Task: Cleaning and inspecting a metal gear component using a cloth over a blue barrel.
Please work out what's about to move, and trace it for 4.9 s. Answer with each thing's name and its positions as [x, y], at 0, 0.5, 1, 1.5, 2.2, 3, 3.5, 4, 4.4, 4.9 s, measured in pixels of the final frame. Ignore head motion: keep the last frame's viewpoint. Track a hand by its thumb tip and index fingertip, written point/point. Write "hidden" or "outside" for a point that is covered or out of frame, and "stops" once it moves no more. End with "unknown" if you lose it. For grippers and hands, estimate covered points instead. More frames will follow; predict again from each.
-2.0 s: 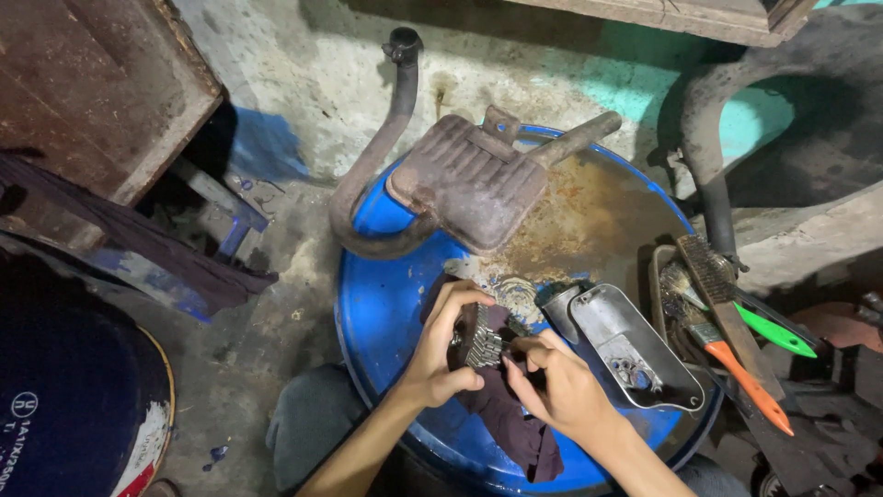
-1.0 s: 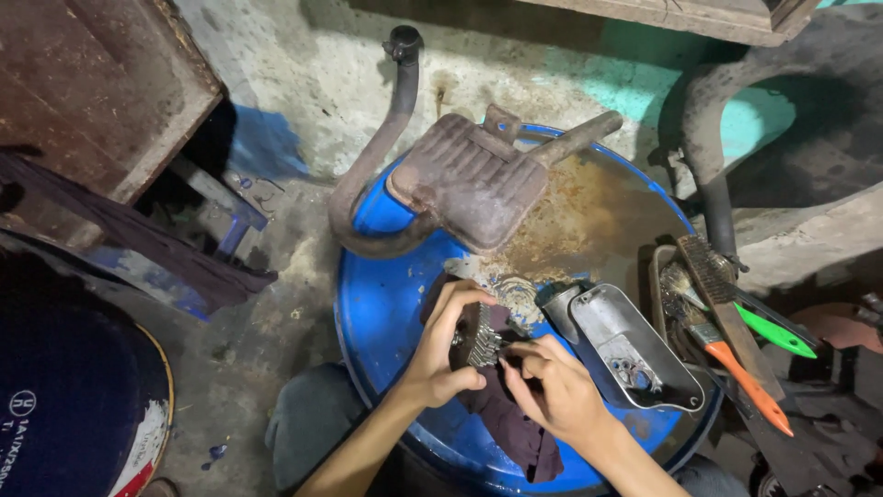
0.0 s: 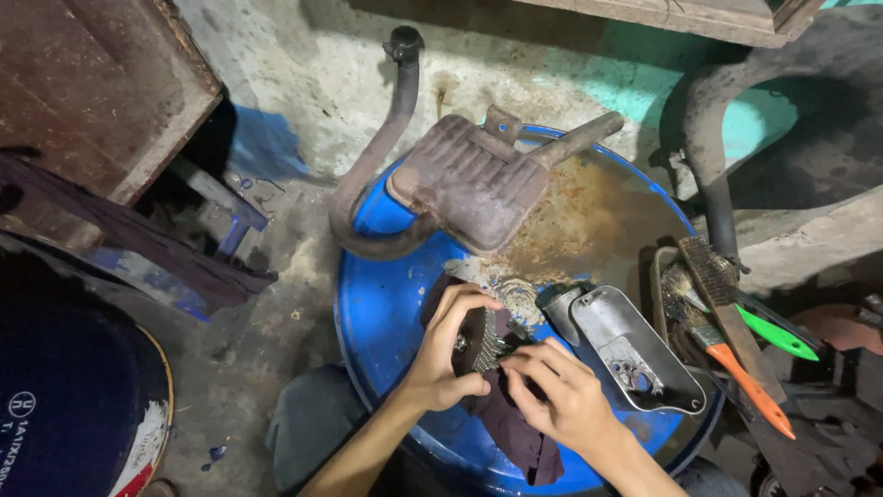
metal gear cluster on a shaft: [477, 341] [479, 340] [479, 341] [482, 342] [483, 344] [483, 344] [487, 348] [486, 351] stops
dark purple cleaning rag: [508, 411] [508, 411] [508, 412] [510, 407] [511, 406] [511, 405] [514, 409] [514, 410] [516, 417] [522, 445]
left hand: [488, 383]/[501, 308] [492, 377]/[502, 309] [491, 382]/[501, 312] [493, 382]/[502, 312] [491, 385]/[505, 316] [497, 384]/[509, 313] [505, 392]/[514, 310] [498, 395]/[508, 320] [483, 412]/[515, 336] [463, 388]/[485, 287]
right hand: [506, 371]/[506, 363] [504, 375]/[537, 388] [508, 369]/[536, 380] [512, 359]/[543, 360] [518, 361]/[534, 357] [512, 361]/[541, 363] [517, 361]/[552, 352] [523, 377]/[524, 360] [510, 390]/[511, 367] [473, 420]/[507, 307]

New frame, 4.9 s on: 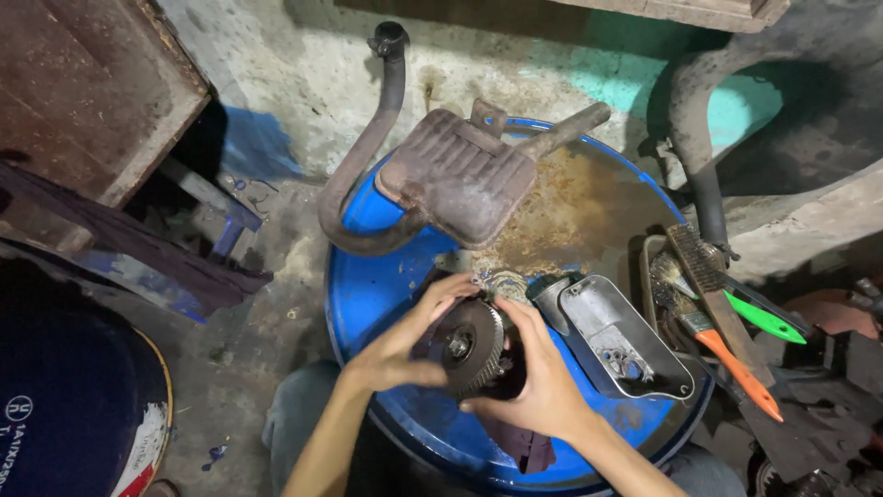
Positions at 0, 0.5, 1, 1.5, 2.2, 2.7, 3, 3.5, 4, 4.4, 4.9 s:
dark purple cleaning rag: [505, 431] [505, 431] [436, 346] [435, 338] [436, 337] [432, 344] [433, 343] [435, 346] [432, 346] [435, 351] [436, 372]
left hand: [446, 377]/[469, 278] [413, 281]/[466, 268] [434, 295]/[459, 294] [436, 313]/[438, 315] [439, 328]/[439, 314] [449, 318]/[449, 315] [444, 310]/[444, 309] [452, 316]/[454, 314] [443, 306]/[446, 304] [445, 307]/[451, 305] [466, 321]/[469, 317]
right hand: [461, 410]/[493, 298] [451, 407]/[487, 304] [445, 402]/[504, 315] [450, 389]/[511, 312] [448, 386]/[510, 305] [449, 388]/[510, 306] [449, 389]/[511, 306] [450, 389]/[511, 307] [460, 392]/[504, 300] [490, 406]/[486, 303] [497, 394]/[477, 313]

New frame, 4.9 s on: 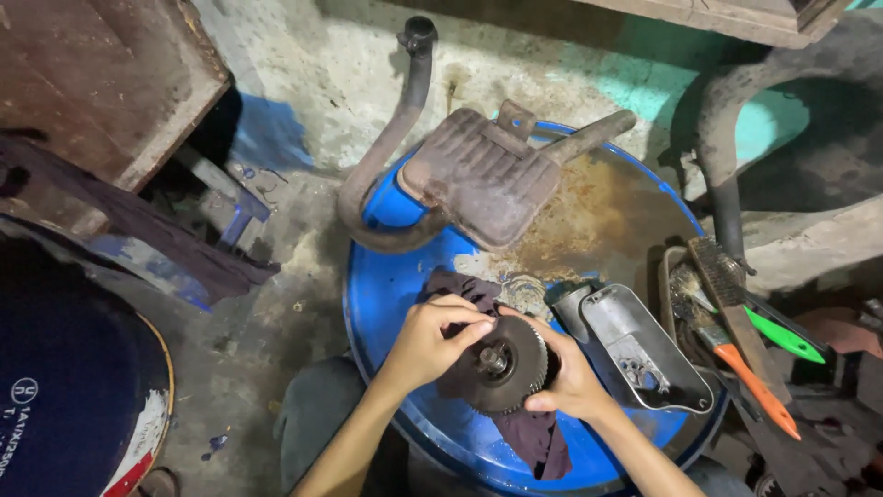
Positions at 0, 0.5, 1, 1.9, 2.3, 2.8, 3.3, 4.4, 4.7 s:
dark purple cleaning rag: [458, 376] [457, 374] [458, 353] [456, 366] [456, 361] [455, 378] stops
left hand: [491, 326]/[493, 321] [480, 313]/[485, 306] [461, 343]/[462, 333] [470, 334]/[478, 332] [478, 322]/[479, 322] [502, 331]/[502, 327] [497, 321]/[499, 320] [510, 314]/[517, 310] [502, 304]/[503, 297]
right hand: [526, 402]/[502, 317] [523, 403]/[504, 313] [511, 415]/[508, 314] [509, 418]/[507, 316] [512, 415]/[508, 314] [510, 422]/[510, 314] [510, 420]/[510, 316] [510, 411]/[515, 310] [512, 412]/[516, 308]

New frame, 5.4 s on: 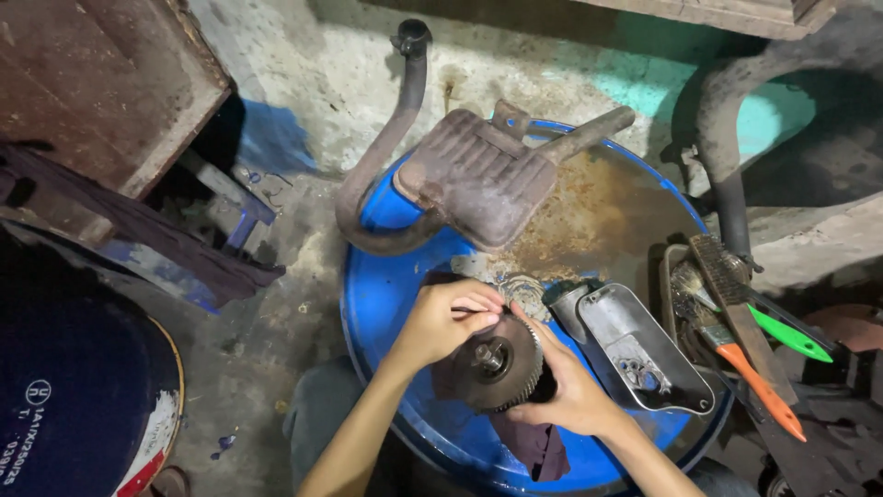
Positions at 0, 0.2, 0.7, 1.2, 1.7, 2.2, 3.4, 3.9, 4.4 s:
metal gear cluster on a shaft: [498, 362] [499, 363] [499, 363] [499, 361] [501, 361] [499, 360] [496, 330] stops
dark purple cleaning rag: [448, 376] [452, 356] [451, 360] [453, 354] [454, 353] [454, 353] [510, 391] stops
left hand: [496, 318]/[501, 303] [459, 310]/[477, 276] [476, 328]/[482, 278] [458, 306]/[485, 275] [459, 319]/[484, 297] [477, 304]/[477, 284] [497, 359]/[514, 298] [488, 334]/[497, 282] [494, 339]/[505, 284]
right hand: [505, 414]/[512, 307] [508, 417]/[512, 309] [505, 417]/[512, 309] [506, 417]/[511, 308] [507, 417]/[513, 305] [506, 414]/[514, 303] [534, 371]/[539, 370] [538, 367]/[544, 355] [521, 361]/[529, 341]

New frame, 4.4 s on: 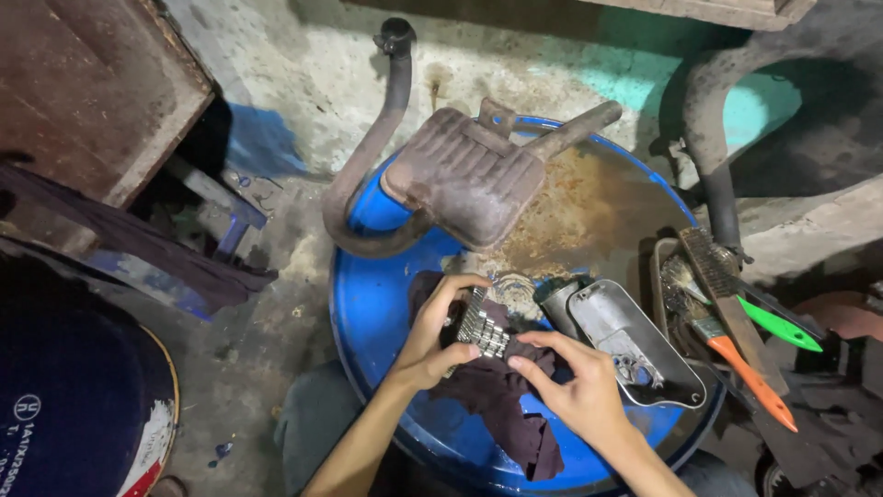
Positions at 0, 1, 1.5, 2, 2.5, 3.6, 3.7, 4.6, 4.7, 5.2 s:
right hand: [511, 363]/[519, 342] [546, 374]/[550, 363] [527, 369]/[528, 346] [530, 362]/[541, 386] [571, 344]/[571, 356] [522, 376]/[528, 360] [521, 376]/[530, 363] [519, 374]/[543, 369] [526, 371]/[543, 369] [553, 368]/[557, 362]

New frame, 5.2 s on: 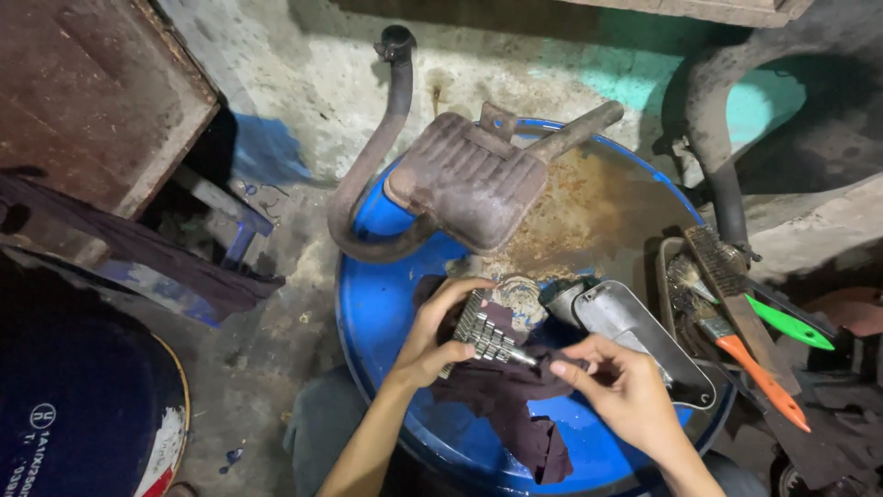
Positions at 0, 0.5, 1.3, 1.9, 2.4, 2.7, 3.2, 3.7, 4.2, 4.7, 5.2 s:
metal gear cluster on a shaft: [484, 335] [472, 334] [496, 340] [512, 339] [530, 336] [484, 343] [470, 339] stops
dark purple cleaning rag: [505, 391] [499, 395] [510, 405] [487, 385] [485, 374] [496, 399] [503, 398] stops
left hand: [476, 347]/[494, 285] [448, 342]/[467, 282] [500, 366]/[485, 272] [434, 332]/[442, 332] [416, 321]/[428, 312] [429, 315]/[449, 304] [481, 342]/[492, 308] [488, 316]/[483, 316] [491, 310]/[485, 317] stops
right hand: [557, 369]/[561, 363] [519, 364]/[501, 341] [522, 341]/[510, 336] [545, 342]/[520, 334] [559, 344]/[555, 332] [505, 347]/[512, 328] [508, 341]/[507, 324] [515, 364]/[507, 352] [501, 351]/[501, 340] [496, 356]/[500, 349] [496, 356]/[496, 346]

